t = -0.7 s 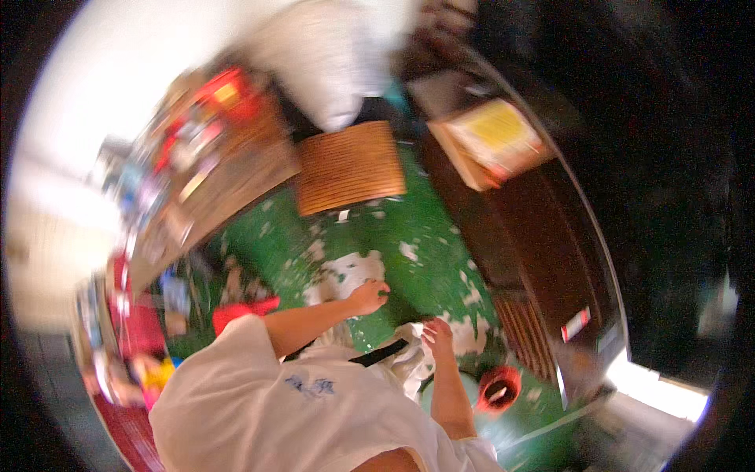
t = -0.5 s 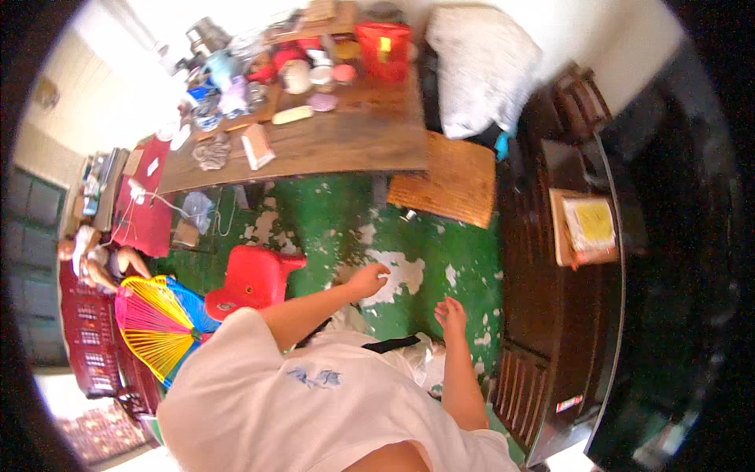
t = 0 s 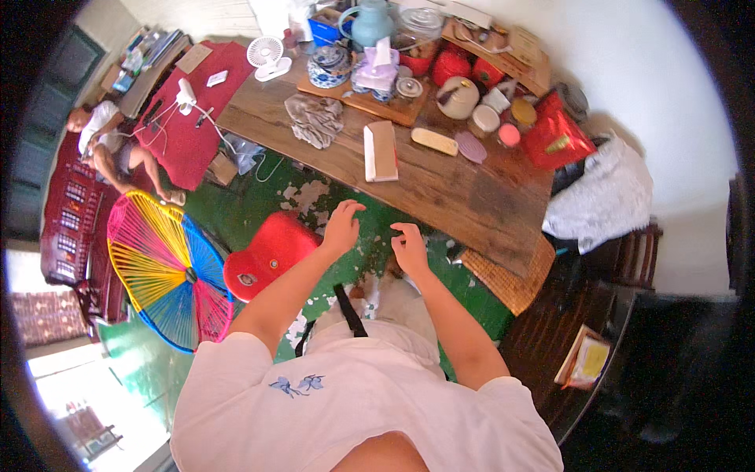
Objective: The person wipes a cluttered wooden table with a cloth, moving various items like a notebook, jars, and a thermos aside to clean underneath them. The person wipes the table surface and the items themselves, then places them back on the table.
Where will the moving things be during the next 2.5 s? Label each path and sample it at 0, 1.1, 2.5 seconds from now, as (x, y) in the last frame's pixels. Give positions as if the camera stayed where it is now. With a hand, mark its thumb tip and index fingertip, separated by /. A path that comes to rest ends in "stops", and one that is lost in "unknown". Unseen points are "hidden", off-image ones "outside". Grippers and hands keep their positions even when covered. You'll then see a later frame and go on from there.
gray-brown cloth: (314, 119) (254, 99) (327, 56)
small brown and white notebook: (380, 151) (395, 157) (373, 110)
left hand: (355, 222)/(362, 209) (270, 125)/(266, 114) (314, 85)/(318, 69)
right hand: (395, 242)/(395, 231) (392, 195)/(418, 167) (337, 88)/(349, 72)

